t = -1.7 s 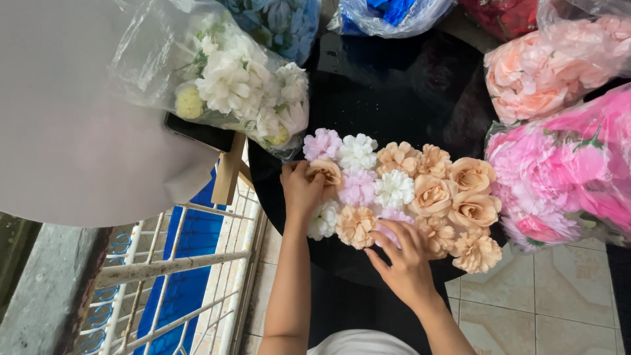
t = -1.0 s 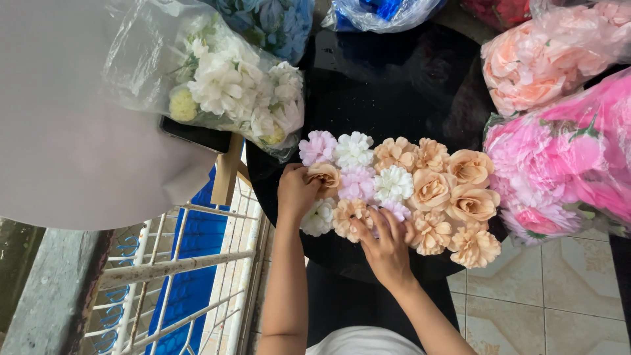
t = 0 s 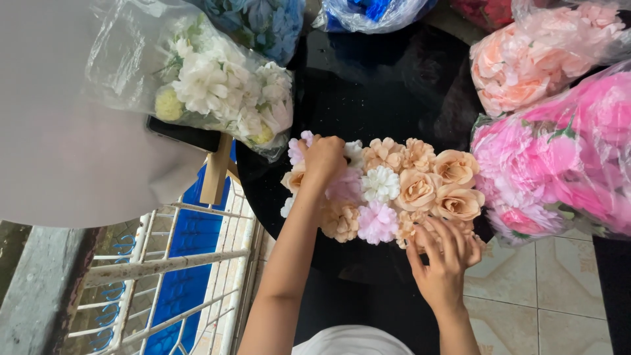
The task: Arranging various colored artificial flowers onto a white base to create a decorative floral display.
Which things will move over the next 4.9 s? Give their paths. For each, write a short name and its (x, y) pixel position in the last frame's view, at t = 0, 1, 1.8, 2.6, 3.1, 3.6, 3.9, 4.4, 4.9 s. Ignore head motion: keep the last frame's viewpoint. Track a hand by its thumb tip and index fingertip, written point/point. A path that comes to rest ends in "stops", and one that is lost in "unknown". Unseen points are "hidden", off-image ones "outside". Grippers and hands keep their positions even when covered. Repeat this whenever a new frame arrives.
white artificial flower: (352, 152) (327, 128) (362, 135) (391, 135) (325, 142) (314, 153) (316, 159) (316, 163) (308, 163)
peach artificial carnation: (384, 155) (384, 155) (400, 153) (447, 138) (351, 152) (351, 141) stops
peach artificial carnation: (418, 155) (418, 155) (418, 155) (418, 155) (418, 155) (419, 158) (419, 160) (417, 141) (391, 155)
left hand: (330, 164)/(339, 162) (325, 141)/(327, 127) (357, 141)/(356, 131) (382, 138)/(381, 140) (320, 147)/(324, 141) (307, 158)/(311, 152) (312, 161)/(318, 155) (311, 163)/(318, 159) (304, 165)/(310, 159)
right hand: (409, 238)/(415, 230) (401, 160)/(404, 133) (416, 149)/(413, 144) (457, 142)/(469, 121) (359, 154)/(361, 131) (393, 142)/(393, 123) (433, 161)/(425, 151) (425, 141)/(419, 129) (404, 162)/(397, 145)

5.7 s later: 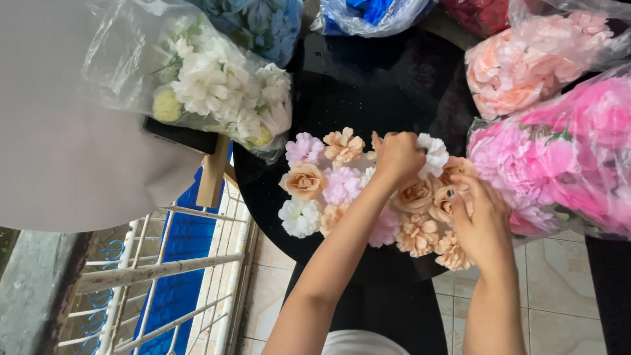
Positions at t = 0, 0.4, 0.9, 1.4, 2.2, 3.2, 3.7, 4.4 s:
white artificial flower: (432, 155) (426, 161) (421, 155) (421, 155) (421, 155) (419, 163) (411, 162) (405, 159)
peach artificial carnation: (376, 150) (376, 150) (391, 156) (387, 150) (386, 154) (383, 155) (383, 155) (378, 152)
left hand: (416, 154)/(412, 155) (408, 164)/(409, 161) (383, 155)/(392, 143) (371, 148)/(374, 149) (374, 158)/(376, 145) (375, 160)/(374, 147) (376, 157)/(374, 147) (372, 155)/(375, 144)
right hand: (456, 200)/(453, 180) (447, 213)/(443, 195) (445, 219)/(438, 203) (438, 220)/(430, 208) (429, 194)/(424, 183) (420, 169)/(417, 157) (419, 170)/(407, 156) (417, 167)/(402, 151)

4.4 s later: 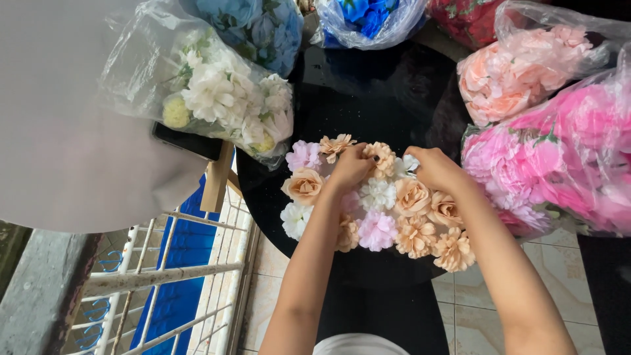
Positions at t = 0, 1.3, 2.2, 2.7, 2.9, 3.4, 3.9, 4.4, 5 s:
white artificial flower: (406, 166) (417, 168) stops
peach artificial carnation: (336, 146) (336, 146) (336, 146) (336, 146) (336, 146) (336, 146) (350, 157) (344, 159) (350, 163)
left hand: (374, 162)/(376, 152) (372, 168)/(376, 161) (404, 168)/(416, 153) (436, 157)/(445, 148) (447, 171)/(451, 178) (318, 123)/(320, 114) (355, 154)/(343, 173) (338, 157)/(336, 147) (334, 168)/(337, 169)
right hand: (418, 174)/(404, 158) (424, 206)/(423, 195) (434, 208)/(436, 185) (450, 228)/(456, 205) (451, 232)/(456, 210) (443, 238)/(447, 216) (487, 241)/(485, 227) (470, 259)/(474, 228) (459, 248)/(461, 230)

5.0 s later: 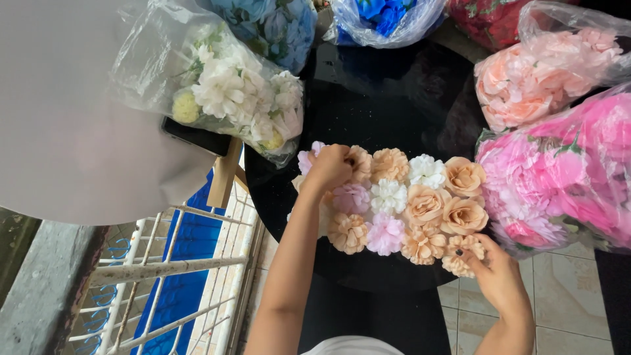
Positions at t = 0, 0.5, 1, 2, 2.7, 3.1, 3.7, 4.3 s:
left hand: (340, 167)/(344, 168) (356, 164)/(353, 172) (343, 162)/(351, 165) (321, 160)/(307, 146) (342, 158)/(341, 151) (349, 163)/(350, 155) stops
right hand: (464, 253)/(467, 235) (460, 250)/(462, 234) (459, 246)/(469, 234) (344, 188)/(346, 166) (370, 187)/(384, 173) (375, 183)/(382, 173) (386, 170)/(391, 164) (390, 170)/(392, 163)

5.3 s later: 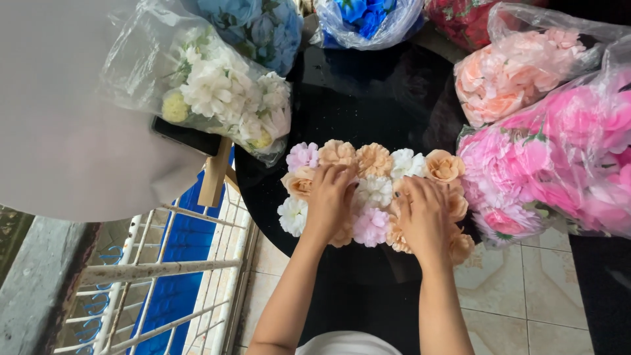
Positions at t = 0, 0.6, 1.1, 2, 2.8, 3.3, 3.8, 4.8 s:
peach artificial carnation: (460, 247) (453, 248) (453, 237) (447, 240) (445, 238) (446, 235) (443, 231) (440, 231)
left hand: (356, 185)/(355, 173) (304, 188)/(292, 174) (300, 181)/(296, 183) (298, 216)/(290, 205) (302, 217)/(293, 209) (353, 233)/(351, 219) (369, 228)/(375, 223) (396, 244)/(405, 234)
right hand: (400, 198)/(404, 180) (446, 266)/(482, 218) (447, 239)/(476, 212) (444, 238)/(468, 214) (441, 238)/(458, 212) (451, 236)/(462, 213) (441, 229)/(459, 211) (437, 228)/(456, 206)

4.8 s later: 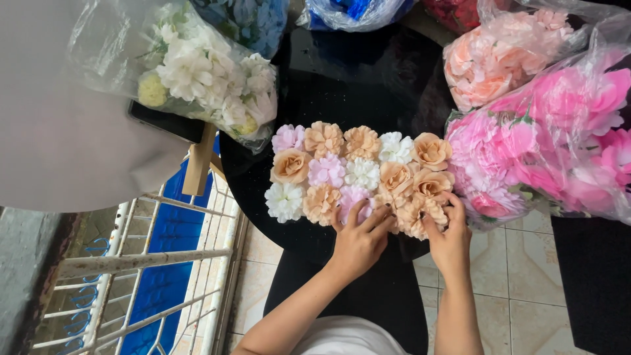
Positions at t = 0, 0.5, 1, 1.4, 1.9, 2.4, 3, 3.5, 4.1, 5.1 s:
left hand: (383, 232)/(392, 221) (383, 215)/(390, 203) (406, 190)/(397, 183) (400, 187)/(398, 186) (395, 190)/(392, 188) (395, 148)/(397, 134) (352, 152)/(356, 140) (351, 155)/(364, 140) (403, 162)/(398, 171) (430, 163)/(427, 152)
right hand: (424, 215)/(443, 192) (433, 221)/(441, 201) (396, 224)/(403, 215) (402, 232)/(401, 220) (404, 230)/(398, 221) (412, 224)/(420, 211) (442, 198)/(443, 168) (428, 187)/(424, 159) (431, 217)/(425, 202) (436, 226)/(437, 206)

